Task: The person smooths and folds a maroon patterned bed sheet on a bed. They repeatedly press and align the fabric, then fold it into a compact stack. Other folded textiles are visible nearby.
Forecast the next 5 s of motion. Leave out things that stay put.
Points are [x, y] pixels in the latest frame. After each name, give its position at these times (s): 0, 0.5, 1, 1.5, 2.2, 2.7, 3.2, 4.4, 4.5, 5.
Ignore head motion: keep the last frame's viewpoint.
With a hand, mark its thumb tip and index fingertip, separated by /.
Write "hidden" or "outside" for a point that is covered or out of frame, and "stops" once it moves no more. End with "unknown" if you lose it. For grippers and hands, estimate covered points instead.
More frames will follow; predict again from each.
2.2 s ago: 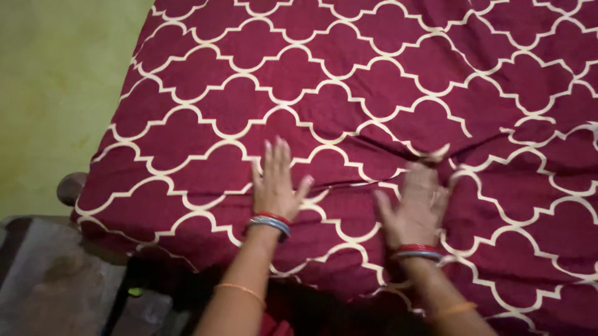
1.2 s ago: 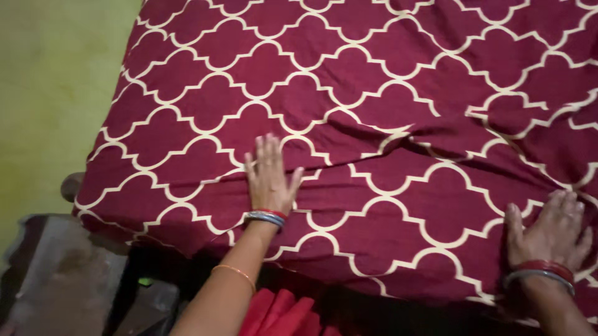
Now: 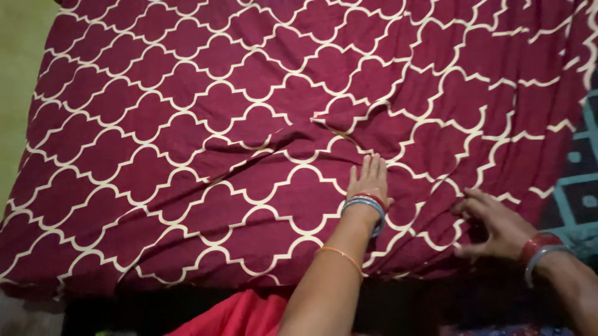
maroon patterned bed sheet: [299, 121] [305, 101] [307, 95] [289, 55] [299, 42] [350, 20] outside [411, 34] [402, 45] [401, 83]
left hand: [391, 200]/[381, 157] [458, 231]/[444, 197] [464, 187]/[454, 181] [412, 147]/[400, 145] [487, 111]/[471, 101] [504, 84]/[482, 78] [580, 127]/[541, 93] [554, 163]/[554, 128] [541, 173]/[540, 138] [571, 226]/[552, 182]
right hand: [458, 249]/[458, 210] [488, 207]/[494, 191] [487, 227]/[510, 147] [517, 102]/[510, 95] [593, 113]/[585, 88] [558, 126]/[564, 94] outside outside outside outside

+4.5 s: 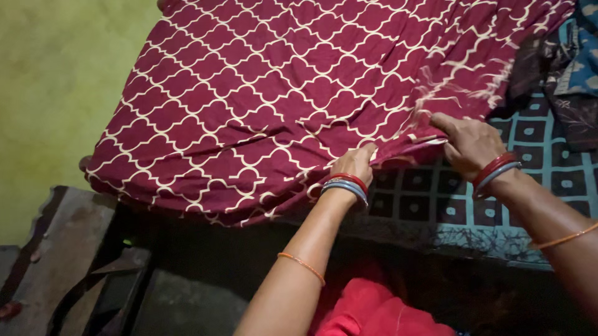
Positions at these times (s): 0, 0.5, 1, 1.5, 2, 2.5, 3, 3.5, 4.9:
maroon patterned bed sheet: [308, 89] [311, 106] [317, 110] [325, 122] [321, 139] [323, 148] [329, 148] [343, 142] [344, 128]
left hand: [362, 160]/[372, 146] [370, 188]/[371, 168] [369, 188]/[372, 178] [376, 199]/[377, 186] [375, 206]/[369, 196] [368, 200]/[360, 181] [362, 186]/[362, 162] [400, 189]/[397, 167] [427, 169]/[436, 146]
right hand: [448, 138]/[433, 119] [448, 178]/[439, 159] [458, 178]/[448, 159] [461, 189]/[452, 183] [466, 236]/[460, 216] [446, 196]/[453, 168] [475, 195]/[462, 181] [462, 201]/[459, 174] [510, 174]/[509, 169]

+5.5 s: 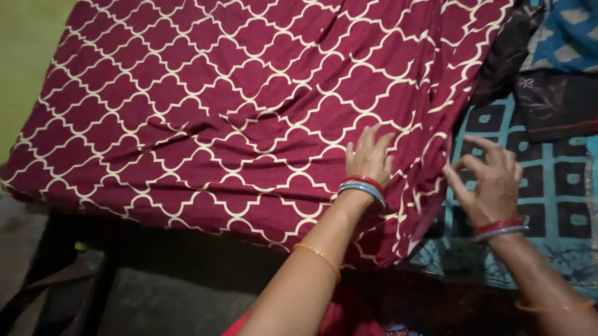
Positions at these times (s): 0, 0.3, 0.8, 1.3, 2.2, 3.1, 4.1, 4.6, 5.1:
maroon patterned bed sheet: [257, 107] [253, 100] [239, 73] [249, 56] [301, 64] [322, 94] [355, 104] [362, 111] [368, 124]
left hand: [390, 158]/[391, 133] [429, 131]/[421, 130] [438, 126]/[429, 121] [433, 145]/[424, 136] [480, 128]/[469, 115] [520, 160]/[506, 119] [417, 165]/[408, 134] [397, 163]/[398, 152] [412, 166]/[418, 156]
right hand: [448, 172]/[459, 174] [457, 173]/[465, 171] [456, 129]/[475, 98] outside/[589, 41] outside outside [497, 206]/[488, 157] stops

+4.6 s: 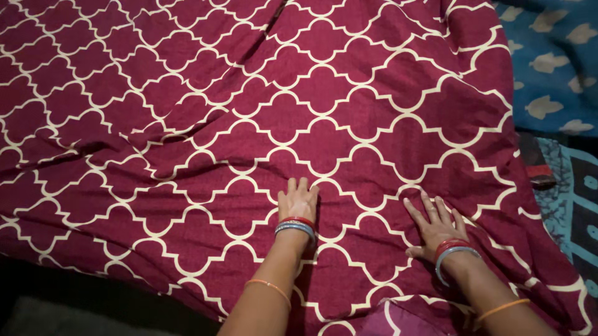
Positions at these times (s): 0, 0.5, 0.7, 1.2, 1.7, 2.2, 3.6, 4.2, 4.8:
maroon patterned bed sheet: [276, 140] [280, 155] [278, 153] [276, 159] [282, 166] [274, 155] [289, 148] [291, 152] [291, 157]
left hand: [309, 201]/[314, 188] [321, 206]/[329, 195] [319, 208]/[318, 205] [311, 215]/[303, 195] [330, 210]/[322, 190] [330, 215]/[320, 189] [341, 223]/[308, 166] unknown
right hand: [409, 253]/[406, 199] [412, 252]/[408, 198] [400, 230]/[404, 189] [373, 208]/[379, 199] [382, 202]/[390, 205] [390, 222]/[396, 224] [426, 204]/[467, 183] [423, 219]/[454, 190] [387, 230]/[404, 196]

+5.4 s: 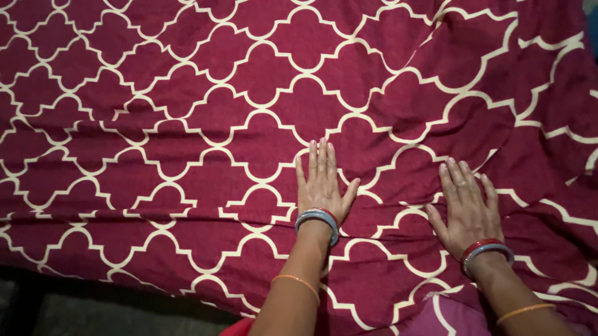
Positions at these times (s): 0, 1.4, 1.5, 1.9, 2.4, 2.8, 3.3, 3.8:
maroon patterned bed sheet: [299, 135] [298, 136] [294, 138] [288, 134] [274, 115] [265, 118] [296, 199] [411, 276]
left hand: [357, 179]/[328, 143] [382, 182]/[352, 149] [403, 192]/[373, 157] [512, 202]/[490, 149] outside/[570, 159] outside outside outside
right hand: [428, 206]/[445, 163] [430, 190]/[448, 153] [439, 185]/[449, 149] outside outside outside unknown

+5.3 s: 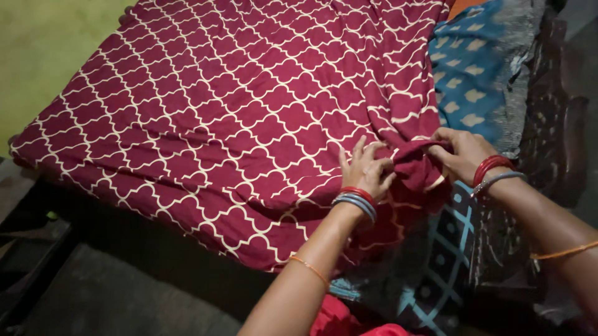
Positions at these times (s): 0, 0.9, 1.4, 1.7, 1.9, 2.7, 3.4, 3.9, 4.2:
maroon patterned bed sheet: [257, 112] [316, 109] [326, 115] [317, 122] [305, 130] [338, 111] [362, 115] [368, 115] [361, 114]
left hand: [395, 176]/[390, 168] [418, 136]/[408, 132] [411, 190]/[370, 173] [352, 213]/[348, 196] [351, 216]/[346, 199] [373, 226]/[361, 201] [363, 265]/[342, 241] [401, 262]/[366, 246] [401, 250]/[358, 236]
right hand: [429, 147]/[431, 146] [426, 161]/[418, 138] [430, 137]/[420, 130] [429, 194]/[414, 161] [427, 196]/[408, 176] [441, 155]/[415, 132] [427, 188]/[395, 163] [419, 146]/[395, 147] [408, 126]/[388, 120]

